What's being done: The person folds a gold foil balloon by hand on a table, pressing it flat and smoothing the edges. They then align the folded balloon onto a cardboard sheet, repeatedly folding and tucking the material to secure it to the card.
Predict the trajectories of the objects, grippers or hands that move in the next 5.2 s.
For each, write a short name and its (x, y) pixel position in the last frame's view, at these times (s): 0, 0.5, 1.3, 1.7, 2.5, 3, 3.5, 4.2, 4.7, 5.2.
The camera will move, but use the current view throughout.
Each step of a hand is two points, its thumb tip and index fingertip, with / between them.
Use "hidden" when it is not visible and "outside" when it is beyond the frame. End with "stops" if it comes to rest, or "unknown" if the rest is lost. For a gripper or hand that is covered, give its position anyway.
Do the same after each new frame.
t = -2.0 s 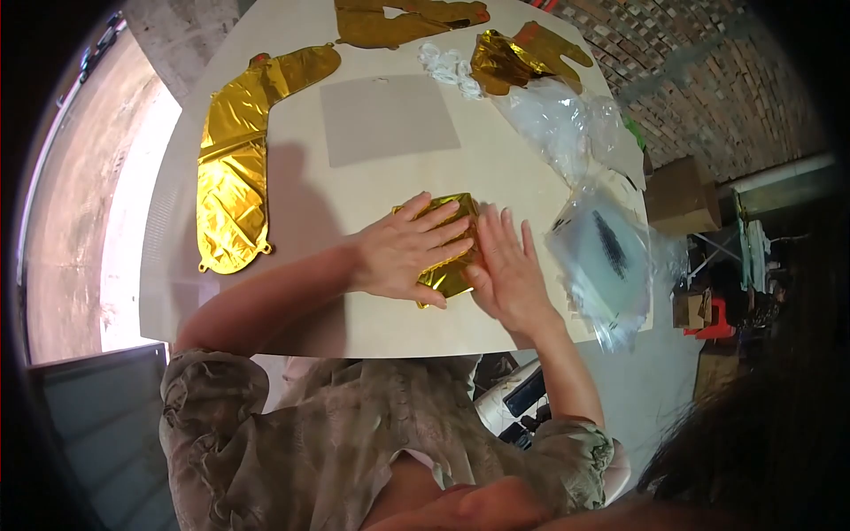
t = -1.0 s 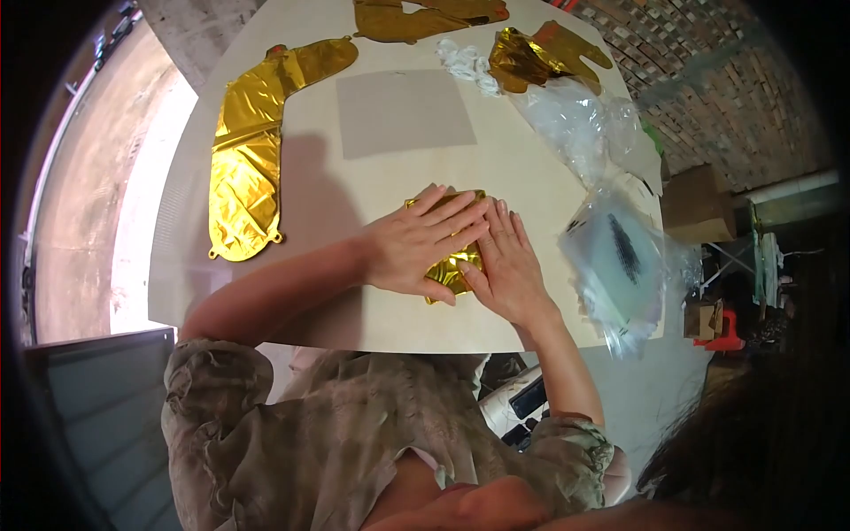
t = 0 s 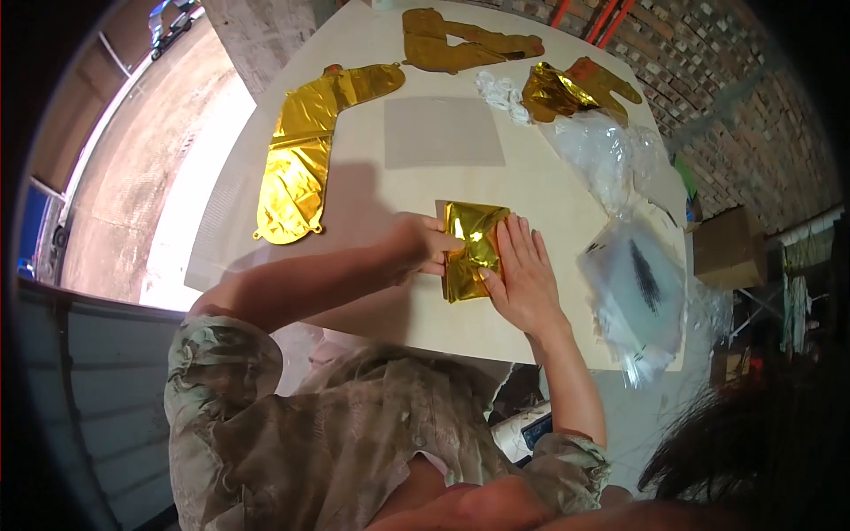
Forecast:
gold foil balloon: (475, 251) (445, 224) (345, 158) (344, 154) (357, 154) (434, 234) (422, 235) stops
grey cardboard sheet: (442, 133) (442, 133) (442, 133) (442, 133) (423, 184) (422, 225) (417, 242) stops
left hand: (463, 241)/(462, 241) (423, 222)/(422, 220) (322, 163)/(319, 162) (321, 162)/(318, 159) (327, 154)/(317, 159) (410, 222)/(418, 227) (400, 227)/(391, 227) (399, 228)/(413, 222) (401, 227)/(405, 227) (399, 228)/(404, 228)
right hand: (487, 268)/(505, 221) (501, 206)/(507, 174) (487, 67)/(504, 62) (483, 74)/(504, 69) (434, 203)/(456, 163) (451, 286)/(476, 197) (477, 260)/(492, 209) (442, 266)/(438, 270) (446, 270)/(460, 254) (458, 281)/(457, 262)

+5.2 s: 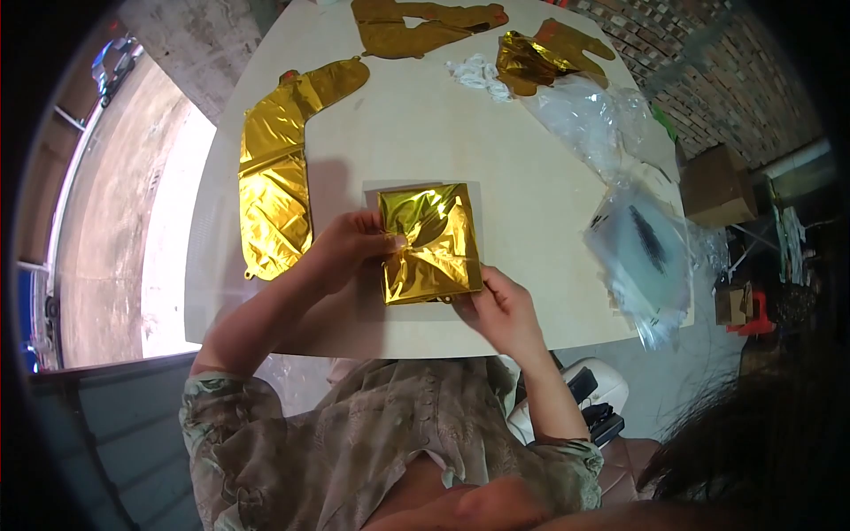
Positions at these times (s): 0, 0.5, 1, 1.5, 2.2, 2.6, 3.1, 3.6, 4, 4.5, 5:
gold foil balloon: (429, 243) (428, 249) (427, 251) (426, 250) (426, 249) (425, 247) (425, 248) (428, 253) (420, 254) (430, 253) (459, 250)
left hand: (400, 240)/(404, 237) (408, 245)/(393, 249) (411, 232)/(400, 247) (403, 235)/(393, 214) (408, 306)/(429, 239) (412, 306)/(429, 273) (410, 299)/(408, 254) (405, 305)/(408, 262) (402, 299)/(394, 250) (404, 261)/(396, 229) (416, 282)/(402, 225)
right hand: (473, 284)/(467, 264) (492, 267)/(498, 243) (439, 290)/(457, 210) (441, 291)/(457, 211) (438, 289)/(451, 210) (439, 290)/(450, 211) (445, 276)/(451, 211) (515, 203)/(509, 187) (441, 286)/(441, 218) (449, 264)/(456, 199) (498, 224)/(499, 205)

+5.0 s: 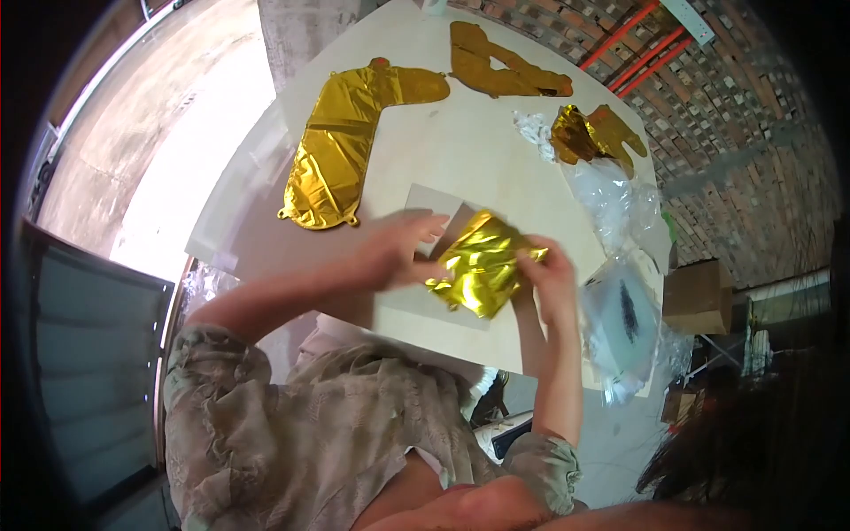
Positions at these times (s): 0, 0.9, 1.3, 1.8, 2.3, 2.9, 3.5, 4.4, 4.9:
gold foil balloon: (483, 263) (503, 257) (504, 258) (500, 310) (504, 305) (513, 285) stops
left hand: (444, 275)/(446, 225) (476, 224)/(495, 199) (496, 224)/(485, 215) (487, 287)/(515, 268) (492, 275)/(509, 259) (483, 265)/(500, 239) (496, 267)/(512, 240) unknown
right hand: (520, 254)/(524, 240) (520, 254)/(541, 220) (519, 257)/(552, 218) (519, 395)/(505, 380) (536, 360)/(538, 329) (543, 310)/(556, 279) (533, 289)/(536, 262) (544, 236)/(550, 209) (541, 277)/(545, 243)

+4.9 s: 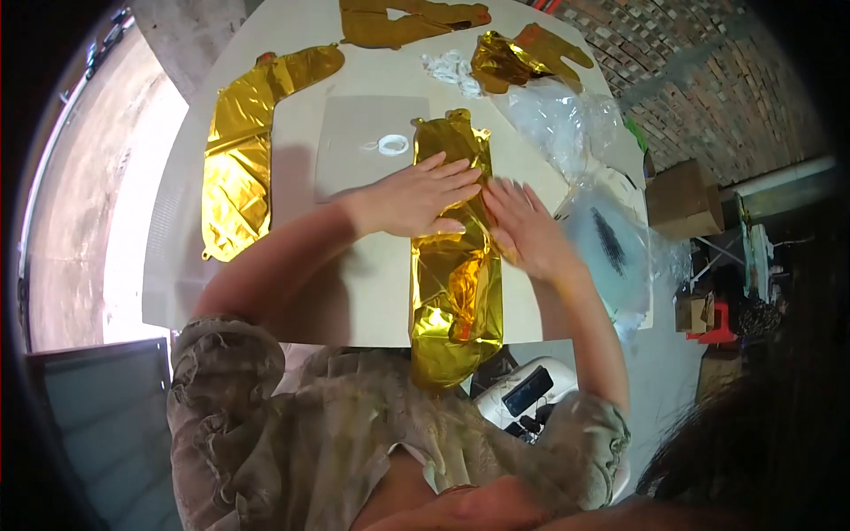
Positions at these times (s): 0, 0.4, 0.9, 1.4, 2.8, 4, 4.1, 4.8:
gold foil balloon: (456, 250) (452, 256) (450, 258) (452, 260) (463, 262) (461, 231) (458, 229) (467, 182)
left hand: (458, 226)/(475, 185) (458, 229)/(475, 185) (458, 228)/(477, 188) (457, 205)/(476, 164) (455, 288)/(485, 257) (411, 324)/(442, 270) (406, 327)/(443, 272) (442, 214)/(429, 221)
right hand: (494, 231)/(488, 191) (489, 347)/(491, 283) (474, 370)/(456, 315) (497, 346)/(466, 314) (503, 338)/(462, 315) (501, 309)/(495, 296) (499, 308)/(487, 295) (514, 133)/(511, 150)

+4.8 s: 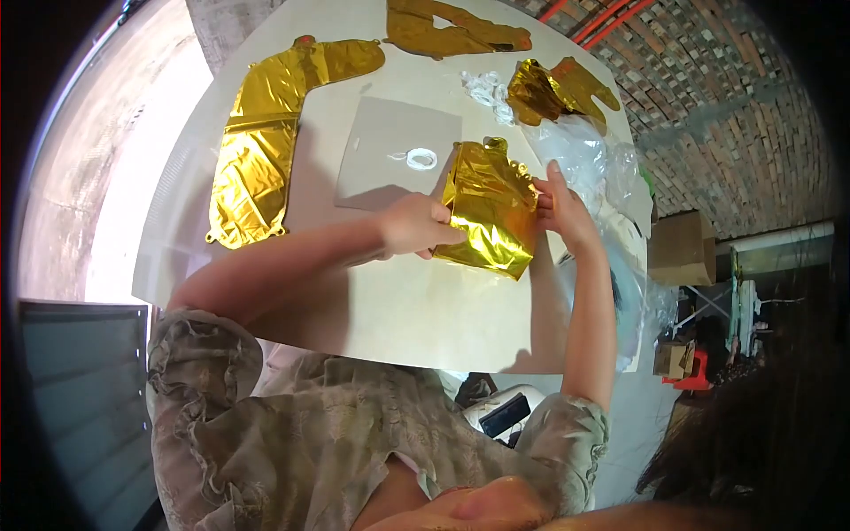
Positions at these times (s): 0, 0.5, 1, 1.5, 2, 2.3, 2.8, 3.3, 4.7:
left hand: (462, 239)/(446, 243) (468, 229)/(454, 239) (449, 247)/(441, 225) (448, 310)/(478, 260) (449, 271)/(462, 233) (436, 222)/(448, 191) (457, 253)/(476, 213) (460, 260)/(486, 220) (421, 219)/(437, 205)
right hand: (543, 170)/(534, 183) (519, 252)/(529, 237) (497, 269)/(517, 249) (499, 268)/(519, 246) (472, 275)/(487, 232) (472, 275)/(483, 232) (509, 252)/(517, 236) (500, 245)/(511, 235) (461, 259)/(497, 210)

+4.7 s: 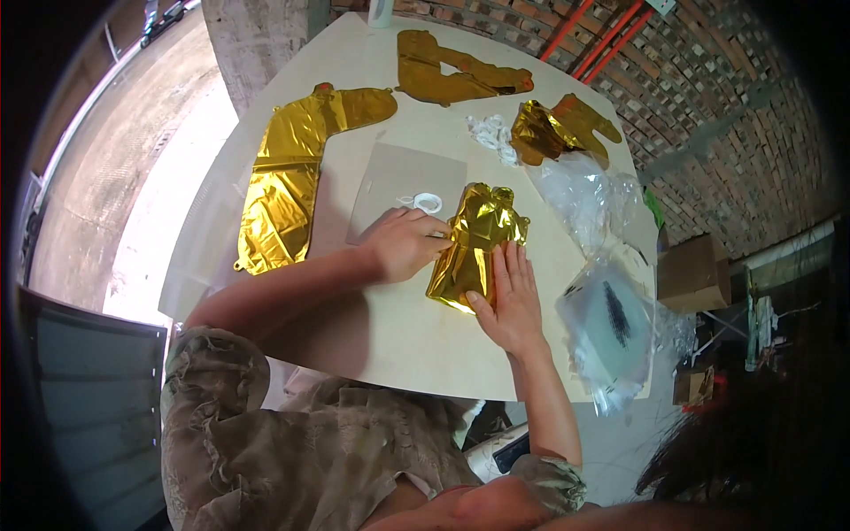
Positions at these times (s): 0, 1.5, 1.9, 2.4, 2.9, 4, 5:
left hand: (432, 257)/(446, 243) (447, 257)/(450, 247) (446, 242)/(450, 236) (466, 234)/(468, 198) (467, 236)/(464, 186) (448, 257)/(450, 189) (451, 296)/(481, 253)

